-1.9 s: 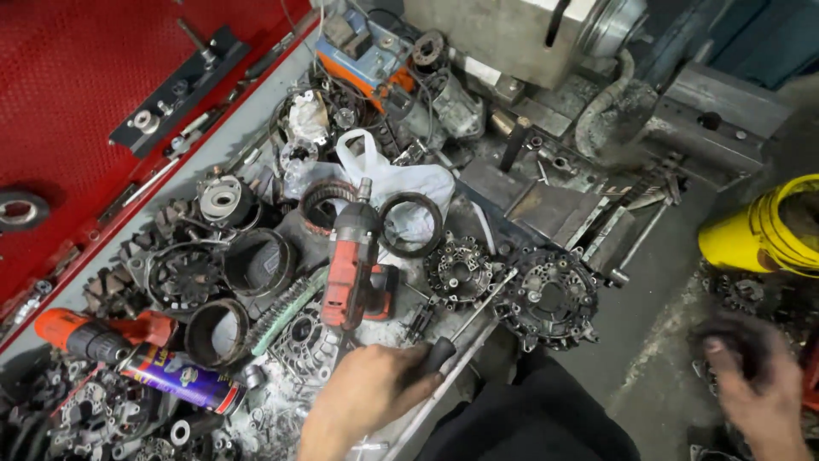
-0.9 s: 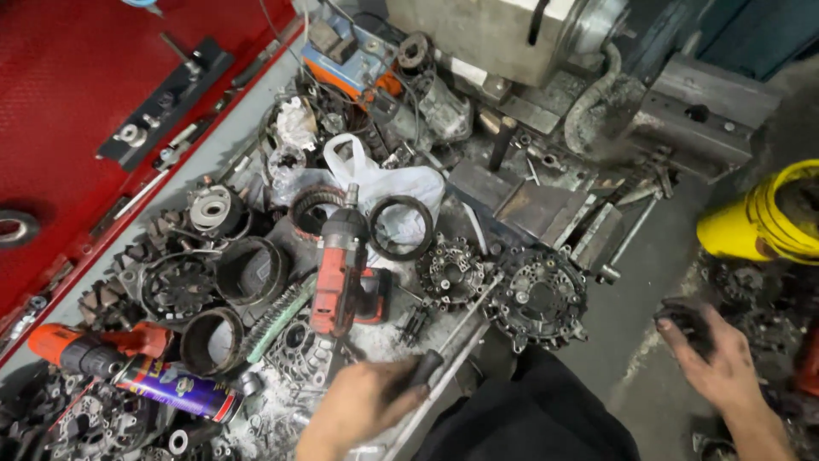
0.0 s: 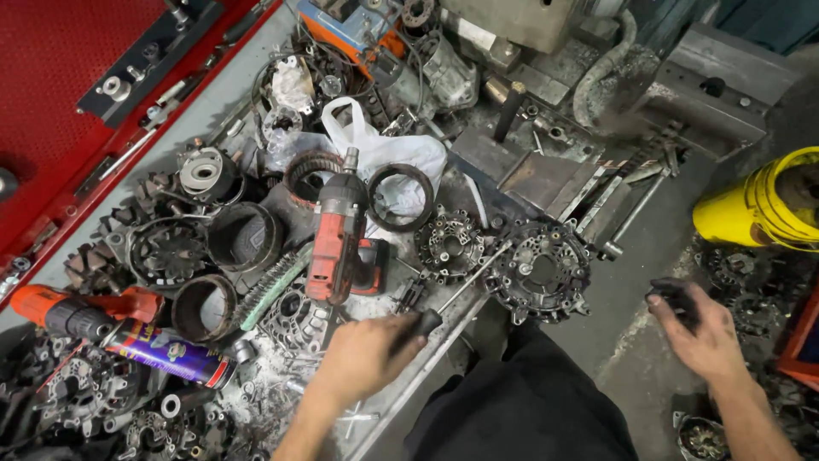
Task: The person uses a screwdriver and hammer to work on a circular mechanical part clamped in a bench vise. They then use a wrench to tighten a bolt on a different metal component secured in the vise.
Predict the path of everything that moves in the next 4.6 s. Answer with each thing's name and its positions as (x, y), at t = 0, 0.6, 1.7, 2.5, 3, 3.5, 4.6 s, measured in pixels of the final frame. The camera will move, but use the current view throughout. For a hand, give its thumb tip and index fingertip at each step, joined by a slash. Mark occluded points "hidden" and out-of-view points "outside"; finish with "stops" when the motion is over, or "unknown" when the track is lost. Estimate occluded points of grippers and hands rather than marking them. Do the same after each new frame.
long black-handled screwdriver: (436, 315) (434, 309) (435, 312) (435, 300) (432, 317) (427, 291) (433, 307)
hammer: (508, 114) (508, 114) (508, 114) (508, 114) (522, 102) (651, 129) (645, 158)
left hand: (417, 340)/(411, 317) (415, 327)/(408, 308) (433, 323)/(417, 323) (437, 327)/(396, 289) (415, 357)/(405, 331) (401, 324)/(395, 298) (419, 336)/(400, 324)
right hand: (658, 304)/(659, 290) (640, 287)/(640, 271) (619, 244)/(619, 232) (513, 99)/(518, 89) (561, 107)/(576, 101) (726, 110)/(701, 123) (683, 182)/(710, 163)

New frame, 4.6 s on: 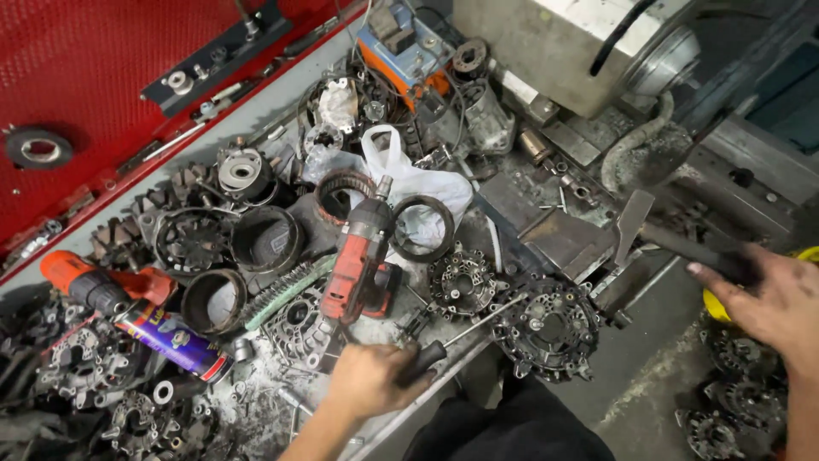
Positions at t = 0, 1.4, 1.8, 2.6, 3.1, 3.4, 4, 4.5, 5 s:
hammer: (672, 241) (734, 390) (722, 397) (773, 304) (710, 303) (656, 302) (634, 287) (713, 269) (668, 295)
short dark-handled screwdriver: hidden (558, 262) (562, 261) (573, 284) (570, 279) (563, 278) (566, 279) (568, 276) (575, 282)
left hand: (425, 374)/(408, 358) (562, 263)/(559, 277) (569, 275)/(558, 289) (607, 312)/(565, 313) (599, 299)/(588, 297) (595, 299)/(577, 302) (594, 302)/(590, 299) (593, 299)/(573, 302) (599, 307)/(576, 312)
right hand: (707, 268)/(736, 254) (722, 433)/(721, 451) (708, 434)/(701, 440) (760, 366)/(763, 370) (726, 366)/(750, 379) (699, 362)/(718, 360) (687, 350)/(709, 347) (707, 345)/(721, 346) (714, 356)/(727, 353)

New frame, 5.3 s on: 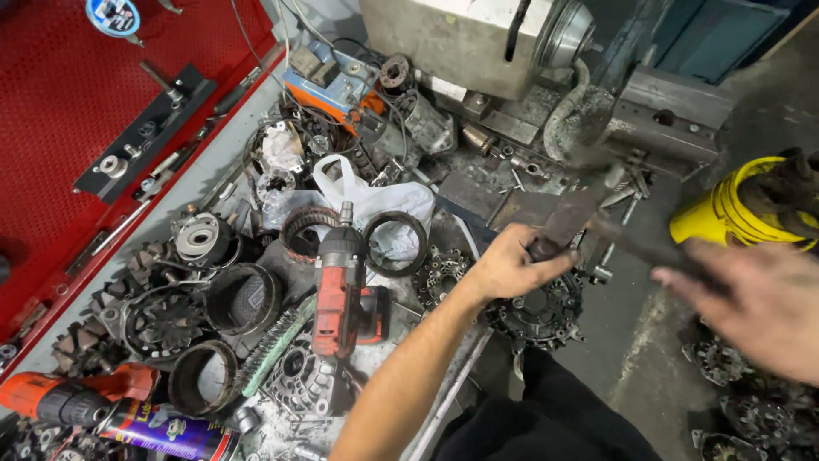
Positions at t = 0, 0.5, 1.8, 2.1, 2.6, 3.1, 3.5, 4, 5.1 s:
hammer: (614, 233) (626, 232) (578, 175) (527, 162) (472, 180) (438, 219) stops
short dark-handled screwdriver: (541, 248) (541, 250) (503, 228) (520, 242) (533, 245) (526, 237) (524, 256) (518, 268) (528, 263)
left hand: (569, 265)/(556, 271) (565, 262)/(539, 273) (533, 222)/(514, 254) (534, 230)/(531, 259) (538, 223)/(527, 257) (550, 251)/(532, 244) (501, 320)/(486, 328) (490, 319)/(492, 293) (498, 306)/(486, 284)
right hand: (670, 282)/(684, 281) (663, 283)/(670, 301) (608, 204)/(621, 190) (559, 183)/(574, 163) (502, 188)/(501, 168) (483, 195)/(483, 189) (536, 260)/(520, 235) (551, 269)/(564, 266) (553, 271)/(565, 260)

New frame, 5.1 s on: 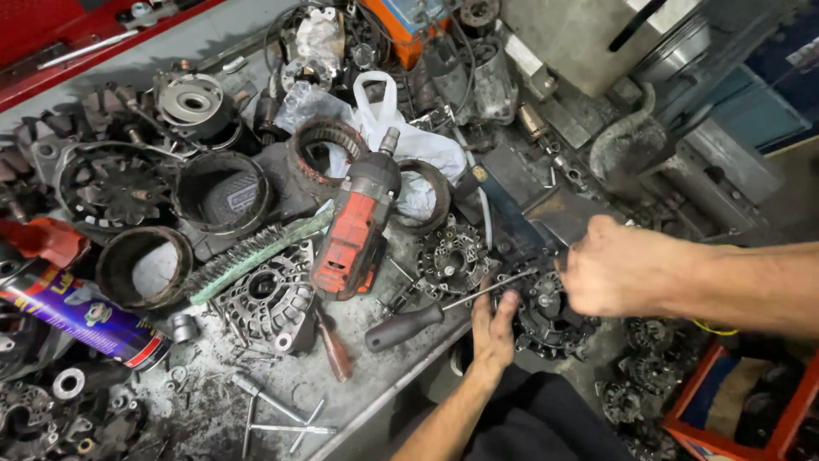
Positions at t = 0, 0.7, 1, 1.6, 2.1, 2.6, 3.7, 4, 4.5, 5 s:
long black-handled screwdriver: (440, 310) (440, 310) (440, 310) (425, 283) (400, 316) (385, 287) stops
round black alternator housing: (548, 307) (553, 307) (554, 304) (552, 305) (552, 305) (552, 305) (559, 298) (545, 302) (536, 302) (507, 317)
short dark-handled screwdriver: (563, 262) (592, 259) (594, 262) (578, 272) (568, 284) (585, 274) (572, 275) (662, 230) (556, 183) hidden
left hand: (513, 296)/(497, 269) (481, 294)/(479, 266) (484, 292)/(492, 272) (473, 281)/(495, 278) (424, 305)/(452, 307) (477, 289)/(466, 280) (555, 281)/(540, 250) (509, 266)/(494, 265) (500, 266)/(513, 272) (462, 288)/(480, 285)
right hand: (588, 279)/(605, 273) (615, 275)/(587, 261) (624, 277)/(596, 256) (617, 292)/(600, 283) (586, 289)/(595, 279) (626, 296)/(597, 256) (611, 281)/(569, 264) (663, 241)/(650, 203) (579, 190)/(564, 165) (674, 215)/(704, 207)

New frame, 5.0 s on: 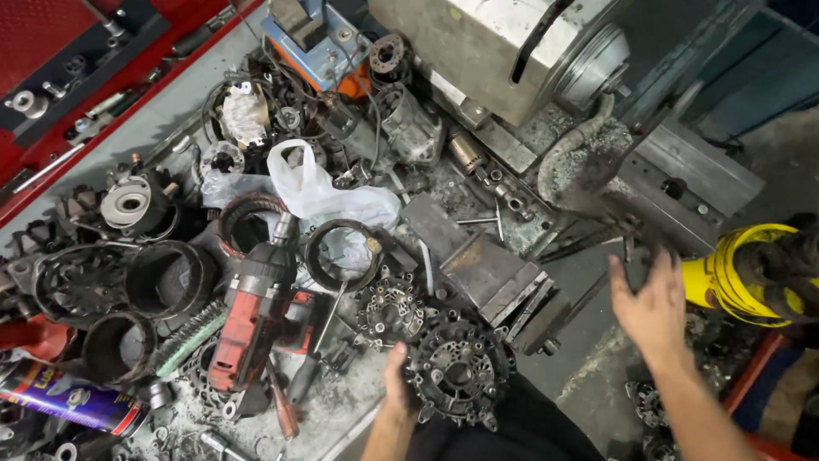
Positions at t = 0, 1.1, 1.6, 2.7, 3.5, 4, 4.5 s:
round black alternator housing: (457, 369) (462, 362) (461, 374) (467, 381) (419, 425) hidden hidden
left hand: (398, 348)/(429, 336) (403, 338)/(436, 316) (402, 350)/(434, 331) (407, 355)/(449, 341) (346, 401)/(386, 384) unknown
right hand: (612, 262)/(654, 248) (578, 331)/(594, 305) (554, 304)/(560, 266) (549, 291)/(548, 288) (552, 298)/(555, 302) (565, 305)/(556, 294) (550, 317)/(542, 299)

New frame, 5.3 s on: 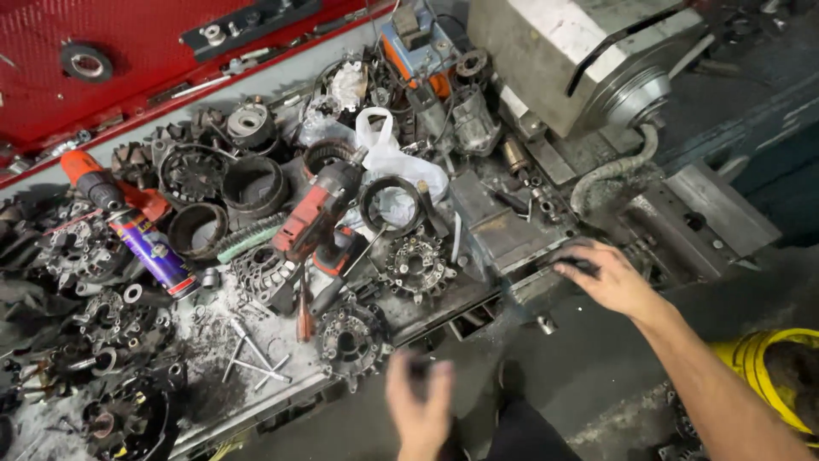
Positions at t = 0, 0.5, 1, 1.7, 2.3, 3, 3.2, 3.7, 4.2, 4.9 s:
steel vise handle: (546, 325) (551, 342) (607, 298) (593, 313) (534, 347) (579, 353) (539, 348) (630, 334) (657, 327) (612, 335)
left hand: (443, 366)/(421, 352) (568, 291)/(557, 258) (596, 244)/(558, 260) (616, 245)/(560, 260) (595, 250)/(594, 245) (624, 261)/(547, 286) (612, 265)/(547, 275) (593, 261)/(550, 268) (605, 267)/(552, 273) (598, 271)/(542, 273)
right hand: (559, 272)/(558, 258) (555, 338)/(540, 348) (504, 377)/(507, 377) (572, 315)/(576, 329) (519, 362)/(516, 361) (552, 365)/(545, 364) (502, 365)/(497, 369) (558, 354)/(543, 355) (599, 349)/(581, 345) (573, 371)/(535, 357)

